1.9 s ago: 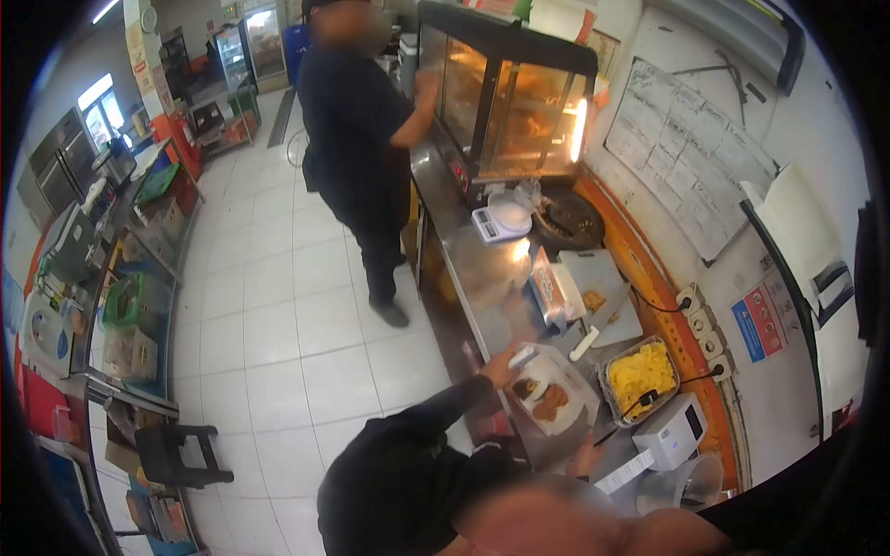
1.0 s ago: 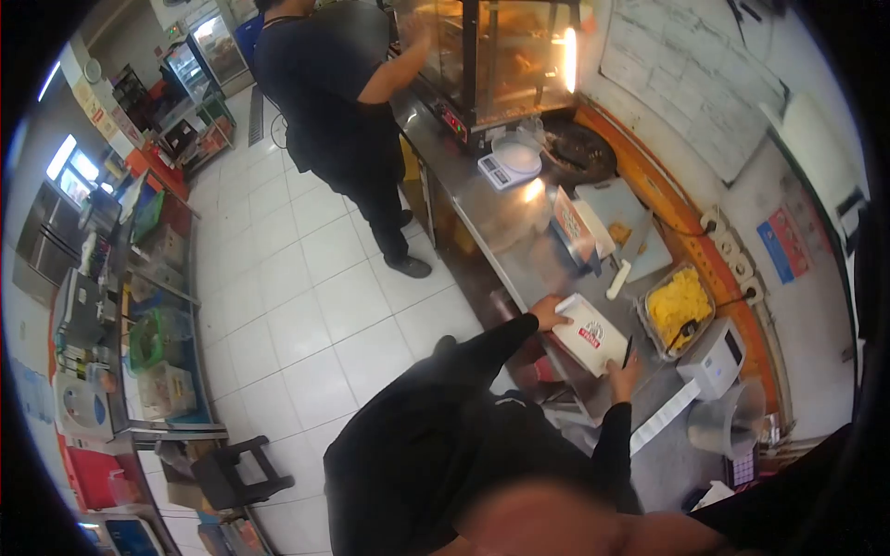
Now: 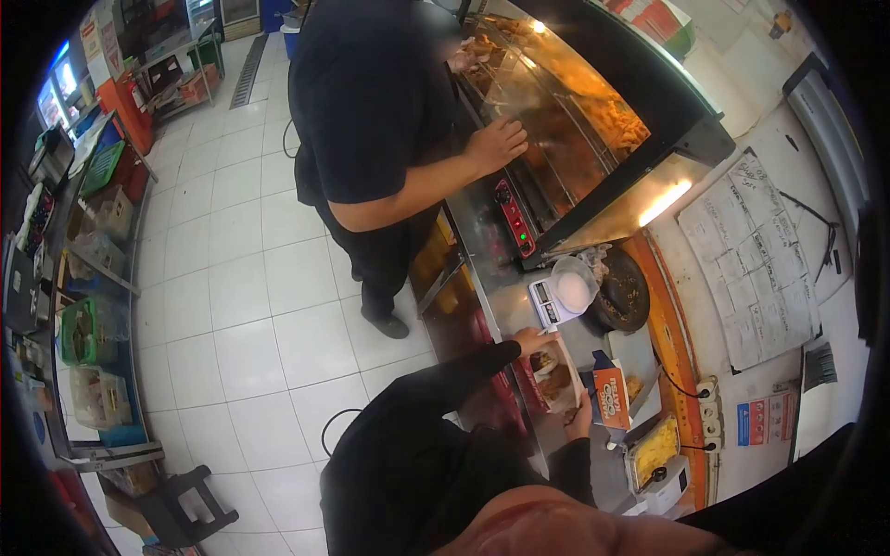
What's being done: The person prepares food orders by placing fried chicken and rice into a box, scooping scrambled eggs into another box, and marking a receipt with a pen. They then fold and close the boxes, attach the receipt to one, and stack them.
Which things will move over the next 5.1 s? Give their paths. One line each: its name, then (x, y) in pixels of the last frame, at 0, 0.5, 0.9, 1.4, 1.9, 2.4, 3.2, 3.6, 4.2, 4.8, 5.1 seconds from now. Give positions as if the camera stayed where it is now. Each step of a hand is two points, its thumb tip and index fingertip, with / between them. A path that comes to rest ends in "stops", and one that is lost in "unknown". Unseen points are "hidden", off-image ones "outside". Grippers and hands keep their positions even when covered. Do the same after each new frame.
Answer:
white and red takeaway box: (549, 375) (550, 377) (552, 375) (547, 370) (570, 343) (574, 342) (566, 359) (568, 373) (576, 365) stops
white paper receipt: hidden hidden hidden (528, 320) (503, 328) (492, 333) (540, 358) (531, 365) (511, 371) (495, 373) (493, 372)
black pen: (584, 425) (580, 409) (576, 395) (553, 402) (567, 370) (580, 370) (615, 388) (635, 398) (567, 382) (579, 373) (590, 369)
reddish fried chicken piece: (555, 382) (554, 383) hidden hidden hidden hidden hidden (578, 383) (602, 391) stops
left hand: (558, 333)/(539, 348) (567, 335)/(546, 348) (555, 349)/(535, 343) (542, 325)/(532, 332) (513, 335)/(513, 335) (504, 340)/(503, 341) (552, 372)/(543, 358) (544, 376)/(532, 360) (522, 382)/(520, 379) (506, 383)/(504, 380) (502, 382)/(502, 380)
right hand: (587, 389)/(575, 394) (587, 395)/(576, 400) (571, 395)/(561, 404) (546, 394)/(538, 395) (563, 356)/(547, 355) (570, 358)/(560, 360) (569, 383)/(576, 377) (626, 397)/(634, 397) (559, 391)/(562, 399) (572, 389)/(573, 394) (583, 383)/(586, 388)

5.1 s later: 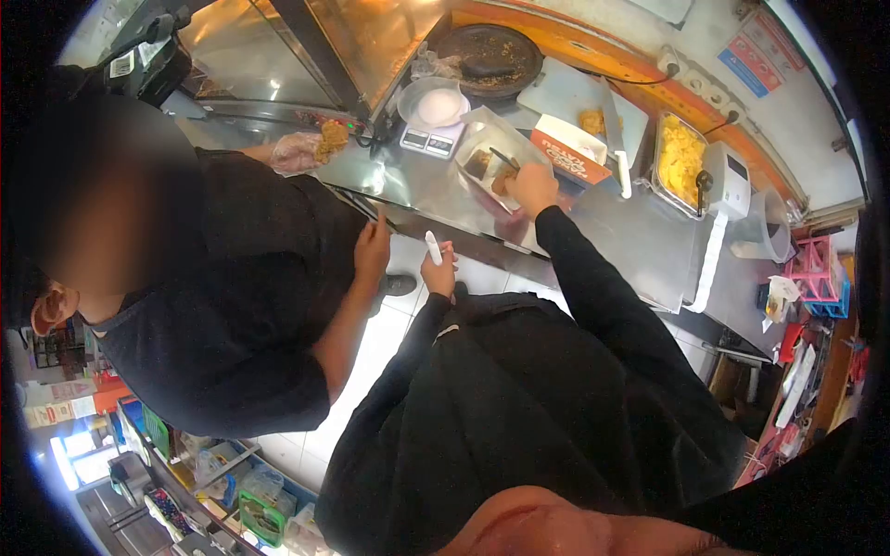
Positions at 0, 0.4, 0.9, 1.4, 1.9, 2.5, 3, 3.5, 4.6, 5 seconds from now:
white paper receipt: (434, 247) (429, 251) (437, 233) (412, 261) (400, 277) (432, 257) (446, 259) (447, 260) hidden hidden
black pen: (505, 160) (492, 141) (491, 66) (489, 8) (518, 44) (547, 291) (563, 298) (574, 304) hidden hidden
reddish fried chicken piece: (505, 181) (505, 181) (516, 142) (504, 33) (512, 56) stops
left hand: (449, 247)/(449, 244) (445, 247)/(445, 246) (452, 231)/(452, 230) (424, 257)/(425, 256) (411, 276)/(412, 274) (443, 254)/(443, 256) (457, 259)/(455, 261) (457, 261)/(456, 263) (465, 303)/(461, 298) (505, 298)/(500, 284)
right hand: (511, 179)/(523, 178) (514, 163)/(521, 150) (523, 117)/(535, 105) (507, 19)/(515, 10) (517, 52)/(528, 52) (555, 308)/(545, 304) (561, 326)/(565, 323) (569, 319)/(574, 318) stops

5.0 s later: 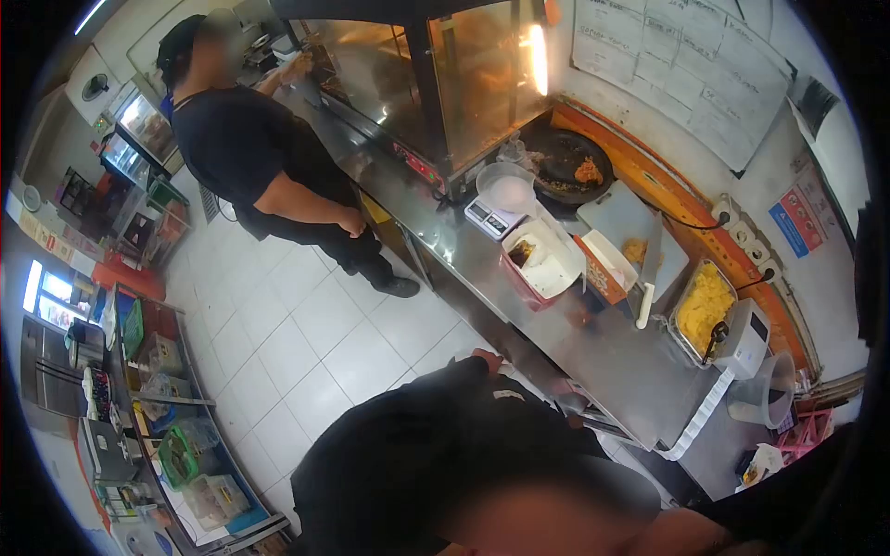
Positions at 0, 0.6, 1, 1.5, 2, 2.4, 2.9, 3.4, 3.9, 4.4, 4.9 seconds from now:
left hand: (496, 377)/(497, 364) (441, 339)/(443, 335) (385, 286)/(386, 287) (382, 265)/(383, 266) (384, 284)/(384, 285) (378, 283)/(380, 284) (374, 281)/(375, 281) (368, 288)/(371, 287) (370, 291)/(375, 287) stops
right hand: (548, 424)/(549, 423) (450, 314)/(454, 309) (405, 278)/(412, 271) (408, 279)/(418, 267) (436, 291)/(448, 277) (429, 289)/(442, 286) (432, 299)/(450, 299) (431, 290)/(445, 291) (417, 281)/(432, 283) stops

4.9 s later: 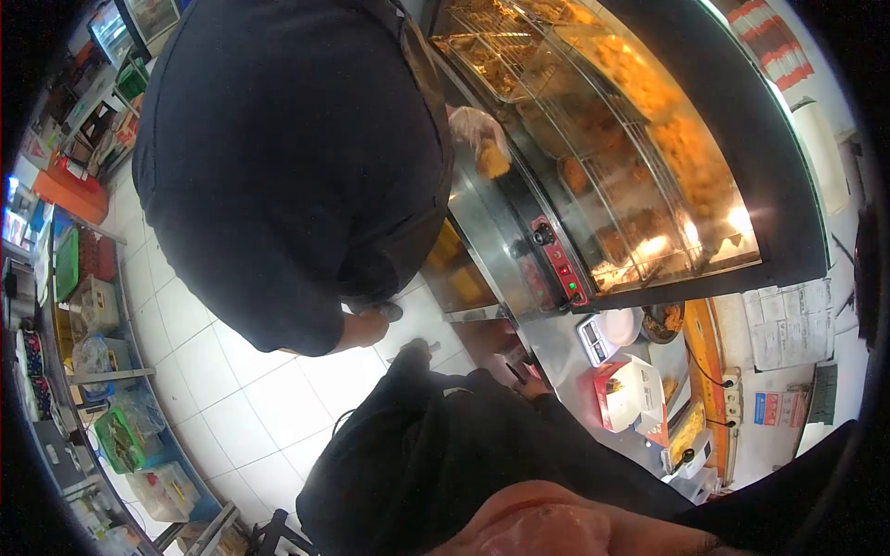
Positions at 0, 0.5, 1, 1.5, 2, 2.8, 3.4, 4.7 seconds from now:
white paper receipt: (432, 346) (522, 196) (518, 242) (512, 326) (510, 326) (510, 324) (519, 333) (607, 457)
black pen: (516, 373) hidden hidden hidden hidden hidden hidden (550, 456)
left hand: (431, 359)/(427, 351) (539, 178)/(546, 155) (528, 224)/(539, 191) (523, 308)/(543, 304) (521, 305)/(539, 302) (522, 302)/(540, 304) (533, 313)/(548, 314) (603, 465)/(618, 444)
right hand: (511, 384)/(520, 385) (514, 386)/(516, 383) (517, 392)/(513, 389) (516, 399)/(511, 393) (508, 386)/(510, 388) (512, 392)/(509, 383) (513, 389)/(512, 389) (546, 461)/(542, 468)

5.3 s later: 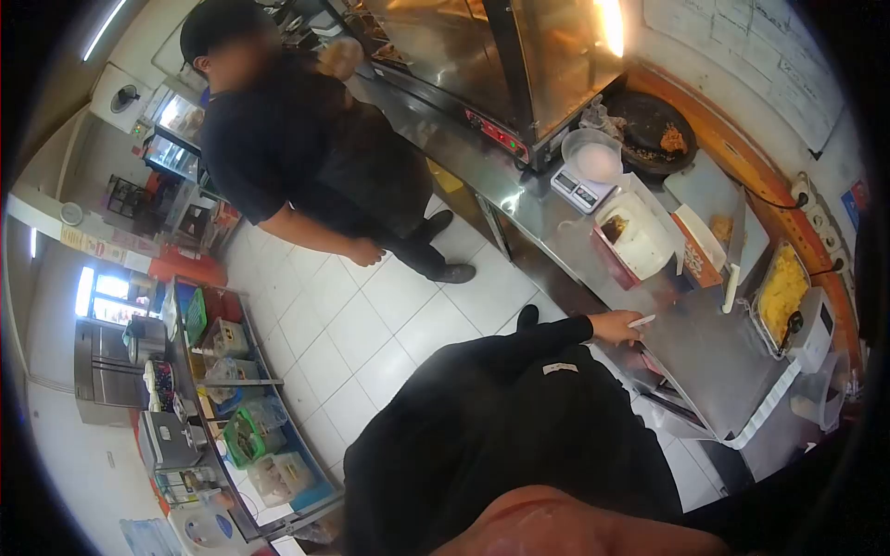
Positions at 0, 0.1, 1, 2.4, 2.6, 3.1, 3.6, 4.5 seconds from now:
white and red takeaway box: (633, 238) (633, 238) (633, 238) (638, 248) (638, 253) (629, 258) (631, 230) (633, 259)
white paper receipt: (641, 321) (646, 324) (648, 347) hidden (607, 231) (594, 235) (563, 173) hidden
left hand: (641, 338)/(648, 328) (646, 340)/(652, 330) (643, 363)/(650, 355) (612, 234)/(609, 214) (608, 244)/(609, 220) (596, 250)/(598, 222) (565, 185)/(576, 191) (449, 170)/(457, 166)
right hand: (622, 388)/(623, 396) (623, 386)/(624, 393) (625, 398)/(626, 405) (658, 266)/(664, 269) (658, 269)/(669, 272) (656, 278)/(654, 271) (697, 248)/(689, 231) (768, 368)/(756, 242)

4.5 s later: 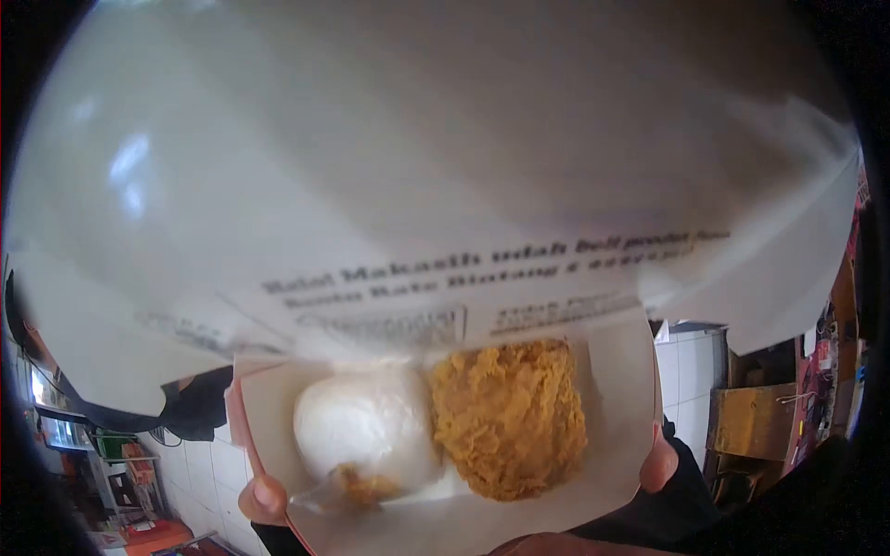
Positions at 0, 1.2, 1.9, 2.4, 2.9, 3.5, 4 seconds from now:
white and red takeaway box: (448, 417) (431, 376) (526, 345) (688, 459) (707, 333) (714, 259) (716, 257)
white paper receipt: hidden (288, 322) (474, 284) (680, 404) (685, 297) (691, 253) (774, 236)
black pen: hidden hidden (547, 406) (691, 379) (750, 359) (757, 365) (784, 249)
left hand: (251, 416)/(256, 398) (308, 354)/(293, 317) (481, 300)/(492, 275) (687, 425)/(683, 411) (691, 309)/(690, 310) (699, 252)/(686, 254) (775, 227)/(764, 213)
right hand: (649, 482)/(571, 304) (553, 358)/(527, 267) (577, 372)/(563, 348) (701, 489)/(707, 466) (756, 366)/(742, 356) (758, 358)/(748, 365) (783, 253)/(780, 259)

